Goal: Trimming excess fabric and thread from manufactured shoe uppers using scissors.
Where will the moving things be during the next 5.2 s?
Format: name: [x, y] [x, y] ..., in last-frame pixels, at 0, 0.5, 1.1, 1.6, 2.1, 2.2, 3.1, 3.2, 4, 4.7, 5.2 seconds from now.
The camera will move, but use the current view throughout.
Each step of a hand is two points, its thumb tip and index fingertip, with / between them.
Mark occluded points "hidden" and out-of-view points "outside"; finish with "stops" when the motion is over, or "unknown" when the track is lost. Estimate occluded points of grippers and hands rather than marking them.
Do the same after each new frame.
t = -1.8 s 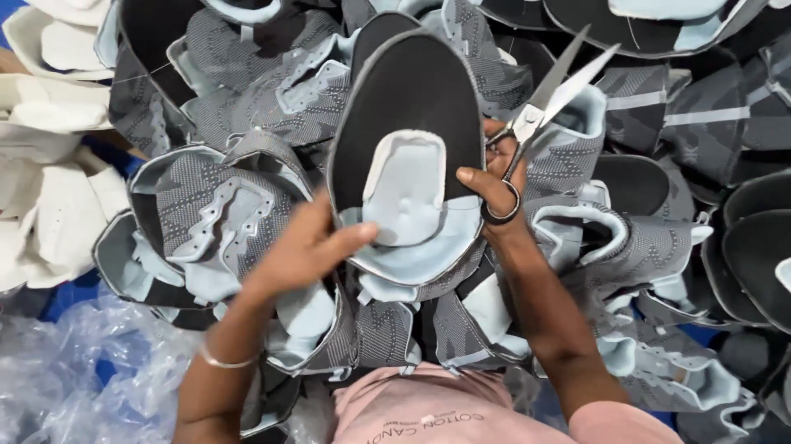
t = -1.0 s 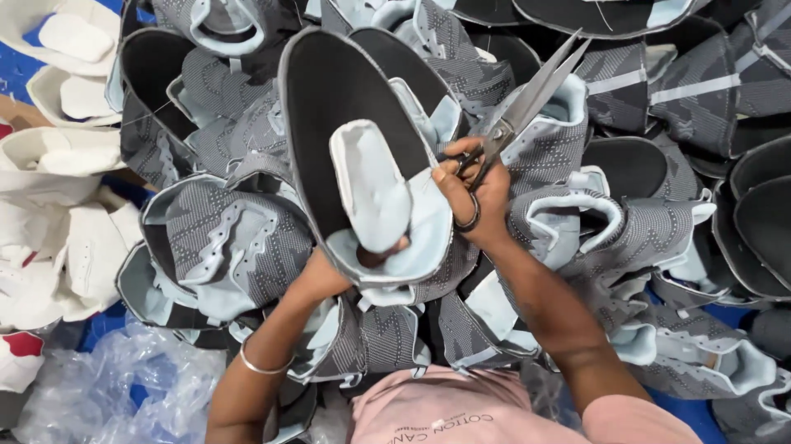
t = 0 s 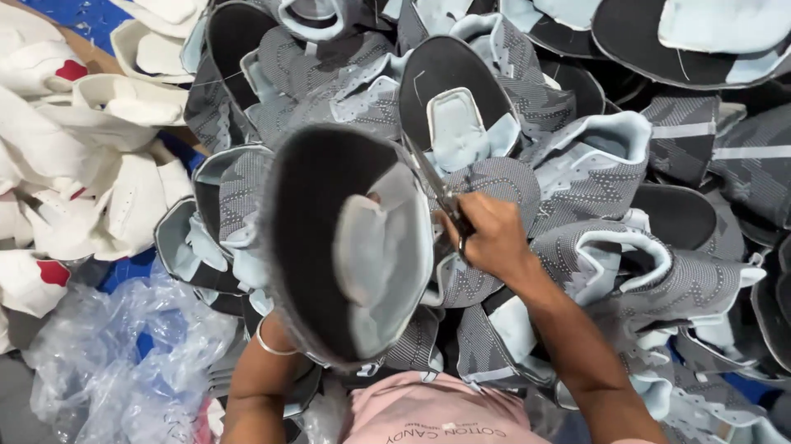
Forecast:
metal scissors: [445, 200] [452, 201] [532, 132] [525, 130] [523, 134] [522, 137] [507, 259] [480, 317] [336, 223] [532, 180] [535, 198]
grey knit shoe upper with pale blue lining: [350, 244] [318, 173] hidden hidden hidden hidden hidden hidden hidden hidden hidden
grey knit shoe upper with pale blue lining: [315, 22] [315, 22] [315, 22] outside outside outside [266, 265] [205, 271] [150, 314] [393, 252] [435, 250]
left hand: [323, 257]/[320, 236] [298, 208]/[288, 177] [487, 110]/[494, 60] [349, 5]/outside outside [305, 13]/[304, 22] [255, 375]/[190, 346] [227, 372]/[144, 364] outside/[133, 409] [364, 328]/[333, 292] [445, 243]/[440, 198]
right hand: [441, 225]/[456, 206] [443, 253]/[439, 231] [500, 168]/[492, 163] [499, 154]/[498, 158] [495, 159]/[494, 163] [492, 163]/[491, 168] [500, 307]/[490, 293] [497, 367]/[475, 354] [331, 270]/[336, 244] [482, 224]/[492, 194] [491, 247]/[491, 201]

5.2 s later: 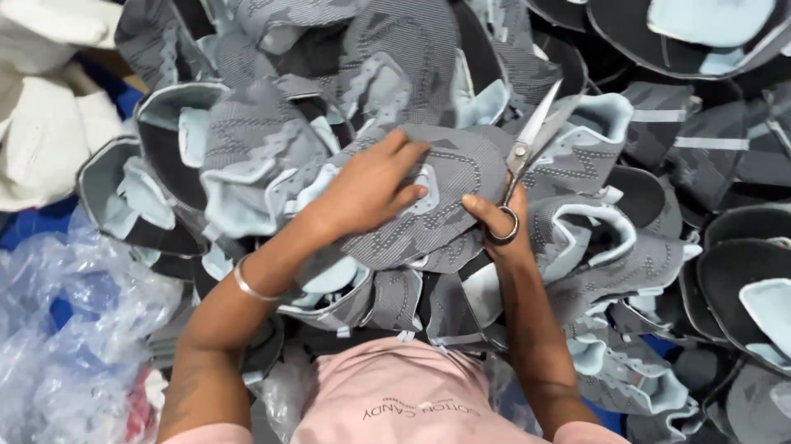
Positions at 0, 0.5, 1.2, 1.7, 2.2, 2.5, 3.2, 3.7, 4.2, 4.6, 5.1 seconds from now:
metal scissors: [518, 154] [505, 161] [516, 162] [462, 276] [459, 274] [489, 265] [440, 277] [470, 273] [523, 265] [510, 274] [492, 273]
grey knit shoe upper with pale blue lining: [414, 197] [404, 197] [405, 207] [392, 214] [397, 211] [392, 194] [399, 196] [391, 189] [406, 201] [399, 207] [411, 214]
left hand: [424, 192]/[423, 143] [392, 170]/[409, 148] [414, 172]/[406, 163] [412, 184]/[400, 172] [405, 164]/[403, 151] [433, 232]/[441, 208] [427, 176]/[418, 168] [306, 133]/[282, 109] [302, 244]/[282, 171] [350, 151]/[344, 175] [433, 211]/[450, 185]
right hand: [469, 201]/[471, 155] [457, 208]/[456, 166] [472, 197]/[480, 161] [499, 316]/[447, 306] [489, 309]/[446, 302] [510, 299]/[472, 290] [474, 303]/[418, 305] [475, 319]/[450, 304] [500, 314]/[495, 283] [500, 336]/[479, 297] [520, 313]/[466, 299]

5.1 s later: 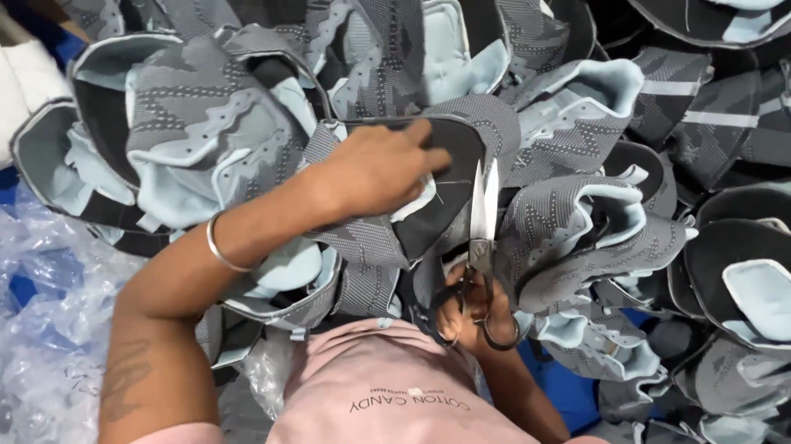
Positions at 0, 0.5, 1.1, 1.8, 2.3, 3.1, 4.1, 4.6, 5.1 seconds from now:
metal scissors: [480, 253] [460, 262] [467, 257] [442, 245] [456, 249] [430, 247] [429, 262] [434, 264] [481, 317]
grey knit shoe upper with pale blue lining: [395, 191] [404, 188] [401, 187] [402, 185] [397, 188] [399, 186] [392, 180] [376, 187] [447, 174]
left hand: [419, 189]/[439, 160] [424, 164]/[420, 159] [414, 164]/[426, 153] [414, 133]/[405, 134] [403, 164]/[432, 137] [406, 156]/[395, 149] [385, 172]/[369, 166] [340, 112]/[319, 64] [451, 185]/[459, 177]
right hand: [507, 295]/[452, 279] [511, 289]/[449, 303] [507, 288]/[455, 297] [466, 279]/[434, 284] [491, 276]/[445, 286] [453, 280]/[419, 286] [480, 273]/[434, 310] [447, 307]/[426, 305] [475, 395]/[458, 365]

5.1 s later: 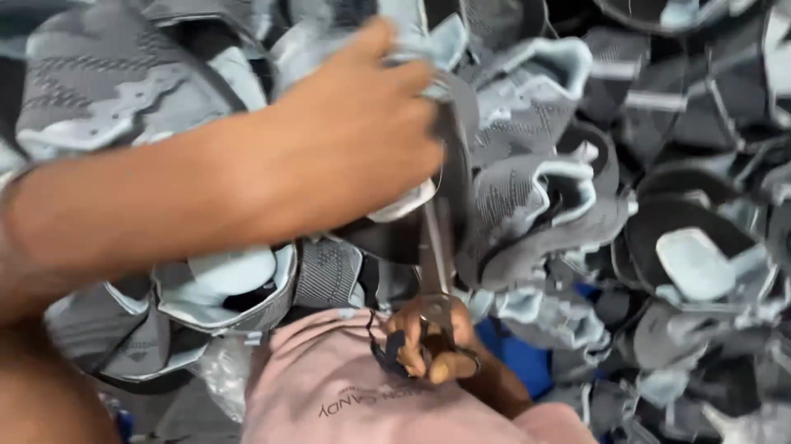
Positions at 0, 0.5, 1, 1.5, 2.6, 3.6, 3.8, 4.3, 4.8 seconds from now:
metal scissors: [435, 302] [392, 216] [400, 211] [388, 200] [423, 177] [452, 223] [452, 217] [449, 218] [438, 220]
grey knit shoe upper with pale blue lining: [395, 160] [372, 142] [373, 144] [364, 132] [343, 132] [343, 179] [342, 174] [345, 174] [336, 175]
left hand: [399, 170]/[406, 160] [342, 161]/[366, 127] [339, 128]/[344, 114] [357, 127]/[349, 120] [350, 131]/[317, 84] [351, 138]/[373, 101] [352, 137]/[374, 95] [351, 136]/[371, 99] [344, 140]/[373, 111]
right hand: [434, 380]/[415, 352] [388, 255]/[378, 259] [433, 235]/[388, 254] [403, 230]/[375, 241] [428, 210]/[425, 222] [498, 245]/[468, 270] [501, 239]/[466, 266] [475, 255]/[459, 259] [470, 258]/[445, 263]

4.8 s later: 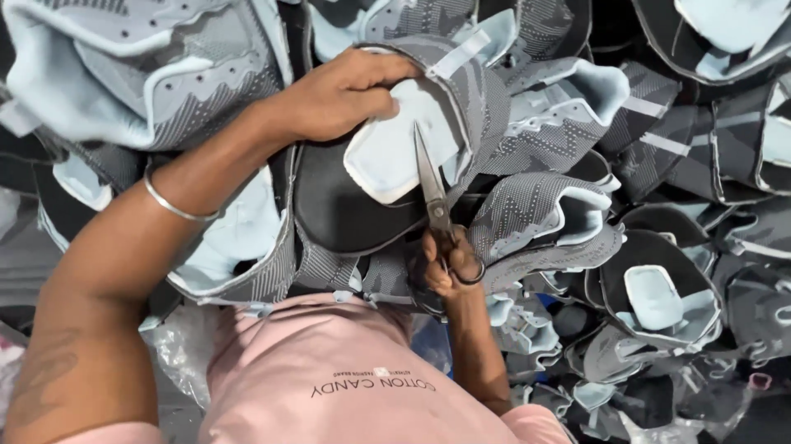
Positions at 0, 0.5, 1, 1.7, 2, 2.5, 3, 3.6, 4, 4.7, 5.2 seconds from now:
metal scissors: [438, 212] [470, 218] [455, 200] [489, 192] [482, 188] [495, 179] [482, 185] [532, 193] [500, 156] [495, 142] [573, 233]
grey knit shoe upper with pale blue lining: [389, 146] [395, 150] [397, 150] [405, 155] [398, 157] [407, 152] [404, 158] [410, 151] [411, 147] [412, 137] [437, 98]
left hand: [391, 111]/[426, 89] [408, 100]/[424, 79] [408, 105]/[433, 102] [410, 101]/[431, 97] [398, 103]/[426, 100] [398, 92]/[423, 88] [405, 101]/[428, 96] [414, 106]/[423, 73] [407, 218]/[412, 199] [375, 260]/[393, 157] [344, 114]/[349, 73]
right hand: [465, 255]/[433, 255] [455, 248]/[490, 229] [435, 227]/[477, 199] [479, 211]/[516, 191] [497, 208]/[509, 175] [496, 208]/[514, 178] [508, 208]/[508, 169] [482, 209]/[502, 199] [447, 184]/[465, 179] [452, 166]/[455, 159] [498, 258]/[526, 224]

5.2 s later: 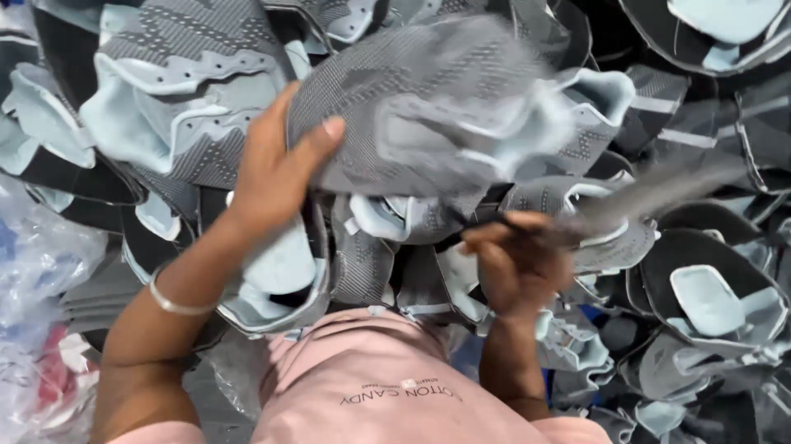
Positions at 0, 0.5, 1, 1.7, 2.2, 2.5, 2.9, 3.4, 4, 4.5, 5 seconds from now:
metal scissors: [575, 228] [486, 206] [482, 203] [519, 195] [581, 166] [538, 121] [549, 188] [500, 209] [511, 206] [509, 195] [500, 174]
grey knit shoe upper with pale blue lining: [426, 113] [428, 114] [434, 106] [419, 108] [452, 122] [456, 218] [421, 173] [401, 182] [401, 180] [405, 168] [399, 170]
left hand: [343, 134]/[349, 101] [355, 131]/[364, 96] [466, 164]/[477, 148] [408, 111]/[424, 84] [422, 139]/[455, 118] [411, 262]/[417, 237] [411, 142]/[422, 137] [386, 116]/[410, 132] [379, 114]/[408, 111] [379, 110]/[403, 79] [390, 147]/[392, 117]
right hand: [502, 259]/[528, 224] [448, 240]/[468, 218] [447, 226]/[469, 213] [478, 219]/[490, 204] [489, 202]/[528, 161] [509, 136]/[516, 113] [512, 199]/[547, 180] [513, 219]/[527, 197] [517, 201]/[523, 184] [505, 217]/[512, 193] [460, 206]/[476, 179]

